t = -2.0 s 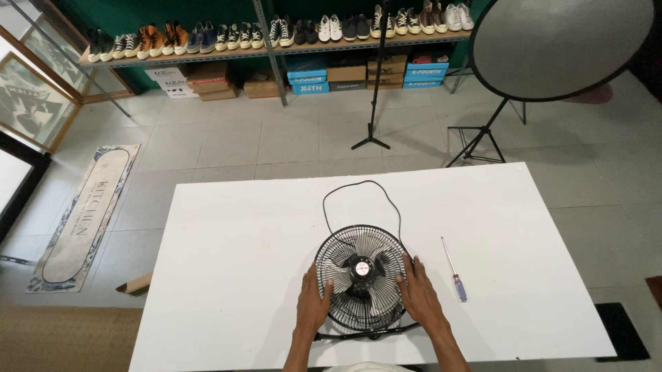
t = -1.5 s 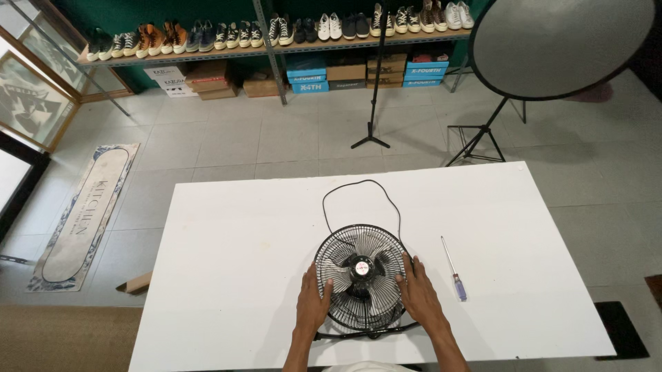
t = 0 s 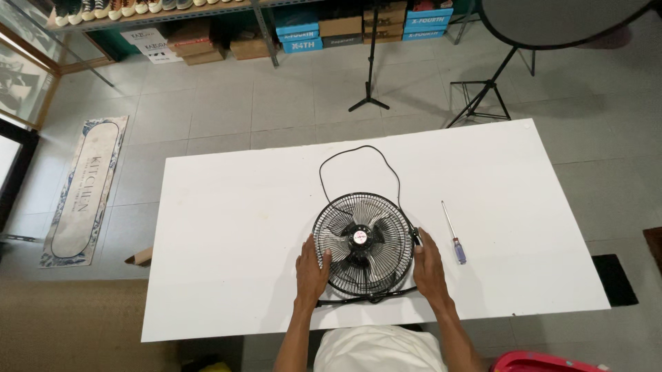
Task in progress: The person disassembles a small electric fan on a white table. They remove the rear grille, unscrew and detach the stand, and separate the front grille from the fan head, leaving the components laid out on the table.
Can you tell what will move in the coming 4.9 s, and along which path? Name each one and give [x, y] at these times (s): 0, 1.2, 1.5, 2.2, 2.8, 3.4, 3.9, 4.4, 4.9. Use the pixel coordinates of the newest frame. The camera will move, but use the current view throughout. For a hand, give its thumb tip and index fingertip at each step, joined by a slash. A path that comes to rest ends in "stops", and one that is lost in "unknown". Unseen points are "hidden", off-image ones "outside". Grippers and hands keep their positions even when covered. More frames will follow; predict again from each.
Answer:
small black electric fan: [362, 244] [362, 244] [362, 244] [362, 244] [361, 246] [362, 233] [364, 228] stops
black fan stand knob: hidden [414, 237] [414, 237] [414, 237] [415, 236] [419, 222] [421, 215] stops
left hand: [328, 250]/[311, 237] [332, 272]/[320, 256] [317, 276]/[319, 265] [318, 245]/[296, 242] [317, 242]/[312, 248] [317, 234]/[312, 234] [317, 235]/[309, 228] [319, 237]/[310, 228] [312, 235]/[309, 224]
right hand: [418, 245]/[421, 230] [427, 338]/[434, 339] [443, 298]/[438, 298] [406, 233]/[417, 226] [402, 232]/[415, 231] [407, 226]/[415, 216] [411, 227]/[418, 209] stops

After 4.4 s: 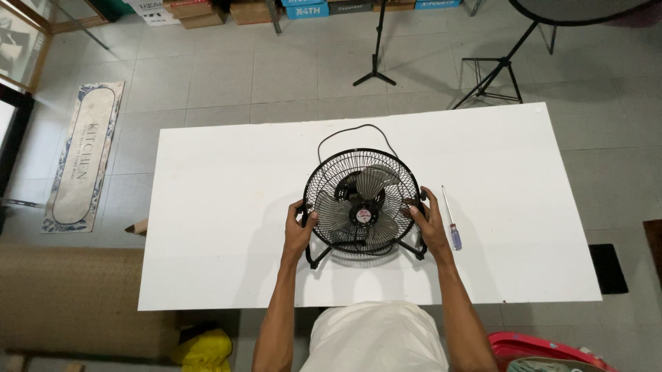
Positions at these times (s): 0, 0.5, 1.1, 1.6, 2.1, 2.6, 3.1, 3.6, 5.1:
small black electric fan: [361, 205] [364, 203] [367, 196] [369, 196] [366, 197] [363, 197] [360, 200] [357, 204] [364, 230]
black fan stand knob: [423, 194] [425, 194] hidden hidden hidden [430, 193] [430, 192] [428, 202] [426, 226]
left hand: [316, 212]/[307, 202] [309, 209]/[307, 198] [296, 200]/[301, 185] [306, 199]/[306, 182] [300, 202]/[299, 185] [290, 208]/[291, 193] [296, 207]/[293, 197] [288, 203]/[298, 193] [296, 222]/[311, 212]
right hand: [412, 207]/[421, 188] [416, 206]/[423, 188] [425, 199]/[418, 186] [425, 196]/[411, 192] [431, 196]/[415, 191] [436, 207]/[426, 185] [435, 213]/[427, 192] [419, 227]/[428, 197] [415, 234]/[412, 216]

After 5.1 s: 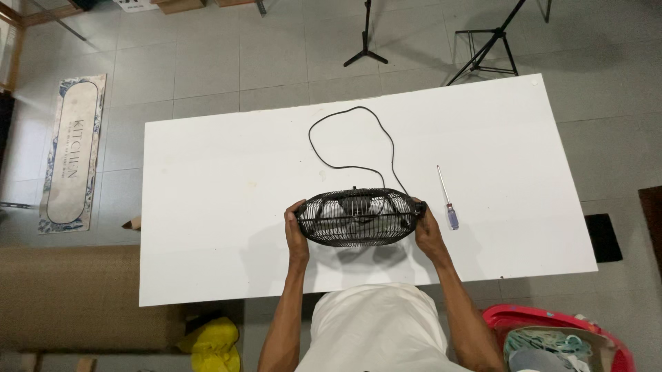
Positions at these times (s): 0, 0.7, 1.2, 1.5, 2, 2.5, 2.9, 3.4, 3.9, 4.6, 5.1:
left hand: [289, 213]/[304, 202] [293, 208]/[303, 210] [300, 208]/[312, 210] [300, 210]/[311, 205] [295, 212]/[307, 200] [300, 218]/[301, 191] [298, 226]/[287, 189] [284, 225]/[285, 188] [285, 220]/[286, 185] [295, 218]/[302, 188] [295, 219]/[303, 196]
right hand: [411, 216]/[407, 199] [427, 211]/[416, 202] [427, 201]/[405, 209] [423, 207]/[407, 209] [438, 205]/[410, 200] [440, 206]/[415, 194] [439, 206]/[426, 178] [447, 199]/[428, 173] [450, 200]/[428, 174] [432, 191]/[416, 177] [429, 191]/[410, 187]

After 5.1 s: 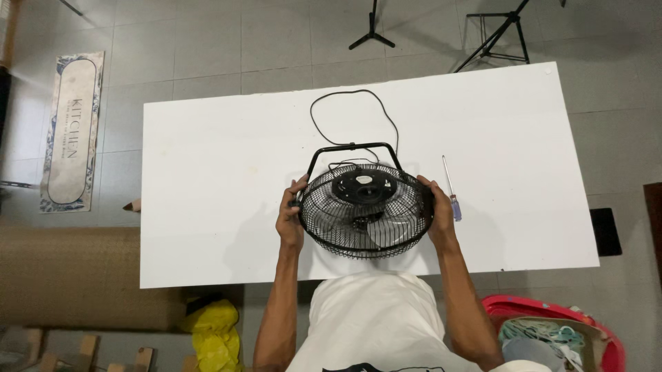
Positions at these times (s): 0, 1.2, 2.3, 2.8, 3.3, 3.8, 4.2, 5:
small black electric fan: [365, 209] [356, 193] [355, 189] [356, 187] [357, 187] [357, 187] [352, 189] [341, 203]
left hand: [297, 208]/[307, 184] [290, 191]/[299, 183] [294, 185]/[284, 162] [357, 218]/[330, 166] [350, 219]/[322, 163] [343, 218]/[320, 166] [286, 183]/[293, 171] [262, 198]/[287, 181]
right hand: [436, 184]/[416, 178] [421, 170]/[416, 197] [437, 168]/[425, 187] [417, 166]/[423, 195] [415, 166]/[421, 193] [414, 171]/[416, 188] [414, 183]/[402, 174] [397, 208]/[398, 185]

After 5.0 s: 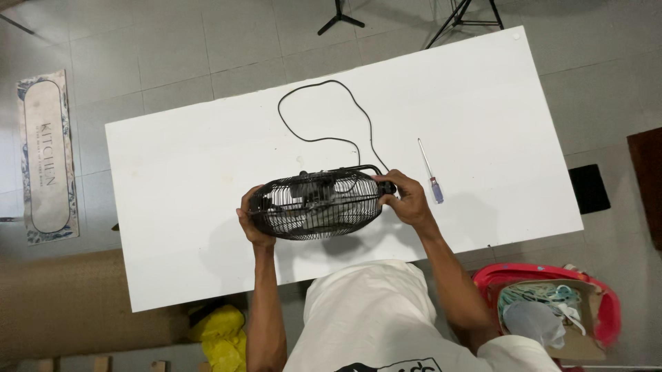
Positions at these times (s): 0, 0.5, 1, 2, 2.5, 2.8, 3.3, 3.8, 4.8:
small black electric fan: [318, 205] [310, 214] [306, 221] [302, 223] [299, 223] stops
black fan stand knob: [389, 188] [385, 199] [375, 209] [372, 207] [367, 205] [366, 204] [364, 202] stops
left hand: [237, 209]/[261, 188] [275, 233]/[270, 192] [324, 265]/[306, 192] [316, 258]/[296, 197] [312, 259]/[292, 197] [312, 257]/[292, 197] [311, 256]/[288, 196] stops
right hand: [375, 203]/[374, 178] [370, 217]/[369, 190] [363, 228]/[361, 197] [366, 218]/[374, 201] [366, 219]/[367, 193] [359, 221]/[371, 194] [362, 211]/[364, 194] [368, 210]/[356, 205] [358, 212]/[356, 195]

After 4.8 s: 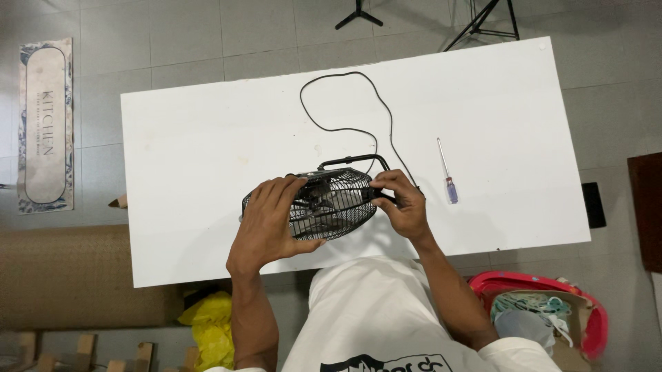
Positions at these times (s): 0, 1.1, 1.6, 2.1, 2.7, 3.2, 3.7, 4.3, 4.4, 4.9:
right hand: [372, 202]/[372, 185] [365, 201]/[377, 185] [372, 202]/[372, 183] [371, 214]/[380, 173] [365, 199]/[374, 183] [371, 198]/[367, 182] [368, 207]/[386, 166] [366, 196]/[372, 179] stops

